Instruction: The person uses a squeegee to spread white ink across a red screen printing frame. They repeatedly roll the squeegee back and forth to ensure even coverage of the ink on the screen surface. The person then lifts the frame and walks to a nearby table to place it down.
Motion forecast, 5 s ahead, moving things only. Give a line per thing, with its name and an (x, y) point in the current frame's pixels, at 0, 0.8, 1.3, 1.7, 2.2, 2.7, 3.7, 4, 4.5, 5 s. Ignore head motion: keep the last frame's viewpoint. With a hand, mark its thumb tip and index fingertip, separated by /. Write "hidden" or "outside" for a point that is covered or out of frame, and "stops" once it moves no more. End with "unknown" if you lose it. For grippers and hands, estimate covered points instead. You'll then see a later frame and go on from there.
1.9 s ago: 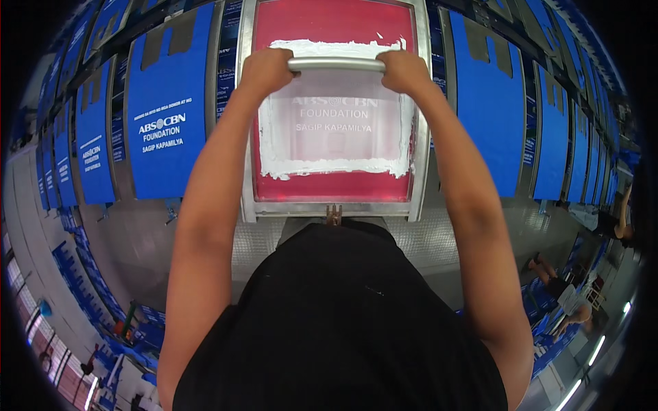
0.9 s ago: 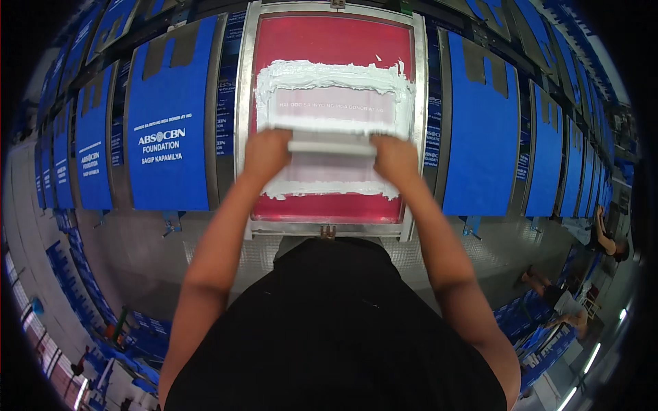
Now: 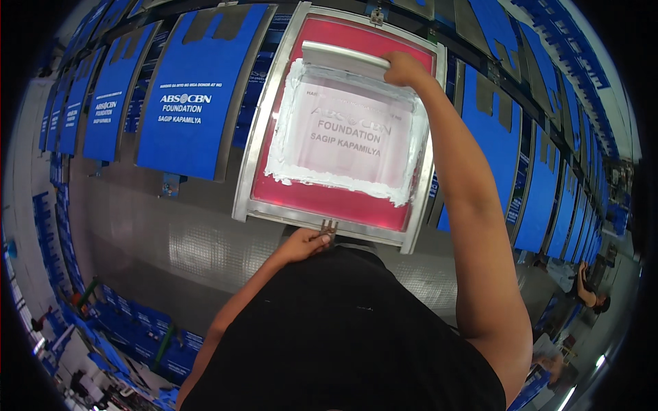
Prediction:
metal squeegee: (352, 58) (342, 174) (351, 141) (448, 184) (486, 183) (480, 186) (486, 214) (498, 181) (484, 216) (474, 237)
red screen printing frame: (345, 121) (347, 119) (356, 123) (448, 157) (488, 176) (482, 178) (485, 172) stops
left hand: (329, 237)/(325, 248) (326, 229)/(319, 240) (245, 145)/(239, 140) (351, 177)/(341, 165) (426, 183)/(409, 175) (421, 179)/(406, 171) (471, 216)/(471, 205) (481, 176)/(483, 166) (457, 213)/(462, 205) (449, 231)/(456, 226)
right hand: (391, 75)/(381, 59) (394, 192)/(397, 176) (396, 157)/(399, 150) (486, 206)/(486, 195) (515, 205)/(514, 195) (508, 205)/(507, 195) (505, 226)/(501, 218) (515, 200)/(509, 192) (505, 224)/(504, 218) (494, 239)/(493, 232)

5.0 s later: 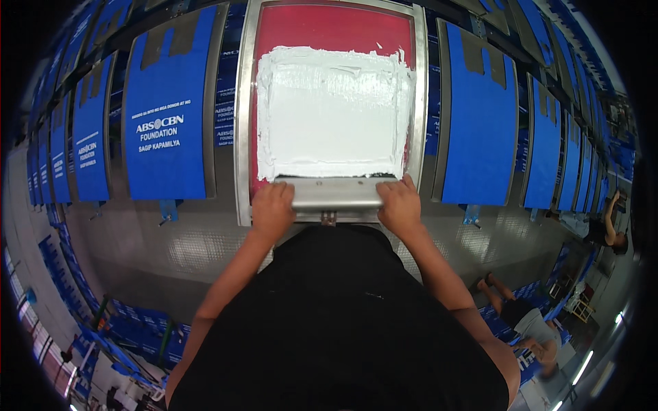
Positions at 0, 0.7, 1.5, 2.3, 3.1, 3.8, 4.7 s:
metal squeegee: (337, 197) (336, 156) (338, 69) (336, 177) (337, 41) (321, 139) (333, 130)
left hand: (288, 197)/(291, 190) (283, 161)/(287, 149) (293, 82)/(287, 71) (278, 177)/(285, 169) (310, 203)/(302, 206) (338, 226)/(339, 238) (228, 160)/(220, 157)
right hand: (388, 195)/(382, 185) (390, 162)/(381, 149) (394, 86)/(384, 72) (398, 184)/(383, 168) (395, 55)/(383, 38) (373, 151)/(356, 131) (384, 139)/(387, 126)

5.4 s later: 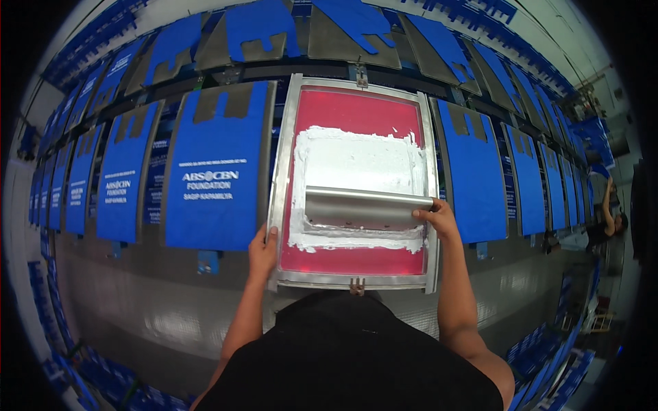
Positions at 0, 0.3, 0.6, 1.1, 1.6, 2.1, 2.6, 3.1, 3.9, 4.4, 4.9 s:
metal squeegee: (369, 206) (377, 195) (376, 185) (371, 190) (369, 210) (368, 207) (374, 207) (375, 223) (367, 182) (377, 236) (367, 142)
red screen printing frame: (358, 180) (362, 178) (359, 178) (357, 177) (353, 175) (355, 164) (362, 174) stops
left hand: (276, 228)/(271, 222) (287, 226)/(279, 223) (287, 213)/(279, 212) (290, 220)/(278, 218) (369, 277)/(365, 275) (366, 261)/(361, 264) (358, 268)/(346, 261) (331, 225)/(330, 223) (328, 196)/(332, 178) (335, 250)/(338, 235) (338, 152)/(331, 142)
right hand: (416, 213)/(417, 201) (422, 199)/(421, 188) (420, 191)/(419, 180) (416, 191)/(417, 179) (419, 213)/(415, 201) (418, 213)/(414, 202) (423, 215)/(419, 206) (420, 227)/(417, 219) (405, 187)/(400, 179) (419, 238)/(413, 230) (409, 152)/(398, 143)

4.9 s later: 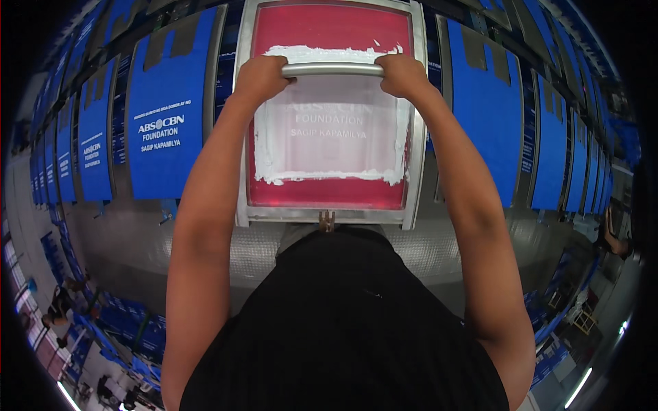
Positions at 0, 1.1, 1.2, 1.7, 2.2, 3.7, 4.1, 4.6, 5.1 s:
metal squeegee: (333, 70) (331, 80) (330, 70) (330, 77) (333, 128) (311, 181) (324, 158) (337, 173) (332, 82)
left hand: (292, 85)/(286, 72) (289, 103)/(284, 89) (289, 87)/(281, 73) (285, 91)/(282, 80) (284, 135)/(285, 120) (333, 219)/(335, 229) (333, 215)/(336, 224) (289, 188)/(284, 166) (275, 97)/(282, 82)
right hand: (392, 85)/(379, 72) (387, 102)/(379, 90) (388, 88)/(378, 75) (384, 91)/(375, 80) (386, 136)/(377, 124) (367, 188)/(358, 174) (373, 171)/(376, 156) (397, 182)/(396, 168) (394, 101)/(388, 92)

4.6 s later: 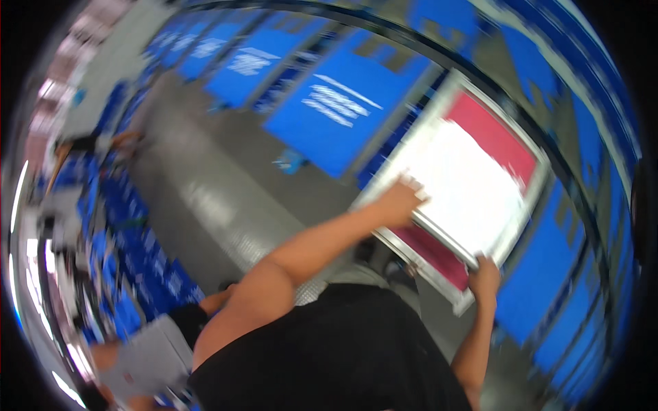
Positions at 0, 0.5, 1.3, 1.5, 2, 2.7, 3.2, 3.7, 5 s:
metal squeegee: (444, 236) (478, 174) (432, 248) (472, 177) (444, 228) (460, 204) (493, 138) (484, 137) (459, 206)
left hand: (409, 223)/(418, 205) (441, 156)/(451, 150) (394, 222)/(408, 215) (440, 162)/(442, 153) (411, 201)/(420, 194) (425, 182)/(433, 174) (445, 172)/(437, 162) (406, 279)/(396, 288) (379, 168)/(372, 159)
right hand: (473, 270)/(478, 260) (503, 213)/(503, 205) (466, 275)/(467, 262) (499, 213)/(498, 199) (476, 258)/(476, 242) (489, 238)/(487, 225) (527, 182)/(523, 167) (510, 167)/(506, 150) (492, 243)/(493, 237)

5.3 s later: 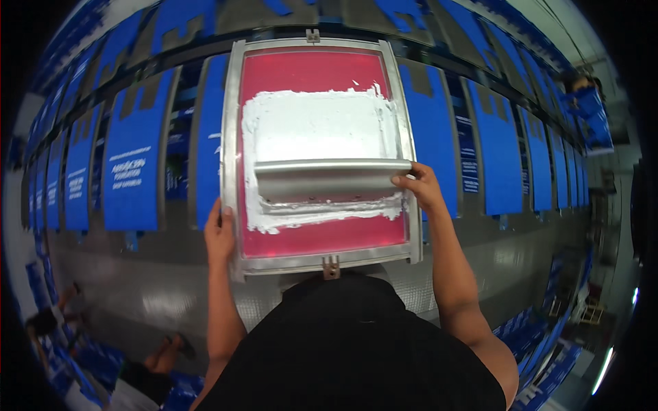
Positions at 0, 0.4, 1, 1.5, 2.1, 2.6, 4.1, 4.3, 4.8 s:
metal squeegee: (333, 178) (335, 177) (328, 170) (326, 220) (317, 152) (327, 221) (322, 172) (319, 114) (318, 121)
left hand: (229, 209)/(222, 200) (230, 204)/(222, 195) (231, 198)/(224, 190) (283, 232)/(271, 210) (271, 166)/(274, 148) (276, 240)/(279, 225) (273, 178)/(276, 166) (279, 130)/(271, 119) (277, 135)/(273, 124)
right hand: (397, 181)/(396, 170) (396, 183)/(395, 170) (386, 179)/(386, 166) (388, 222)/(379, 206) (368, 156)/(360, 147) (384, 226)/(374, 215) (375, 176)/(363, 163) (372, 129)/(361, 116) (371, 132)/(359, 120)

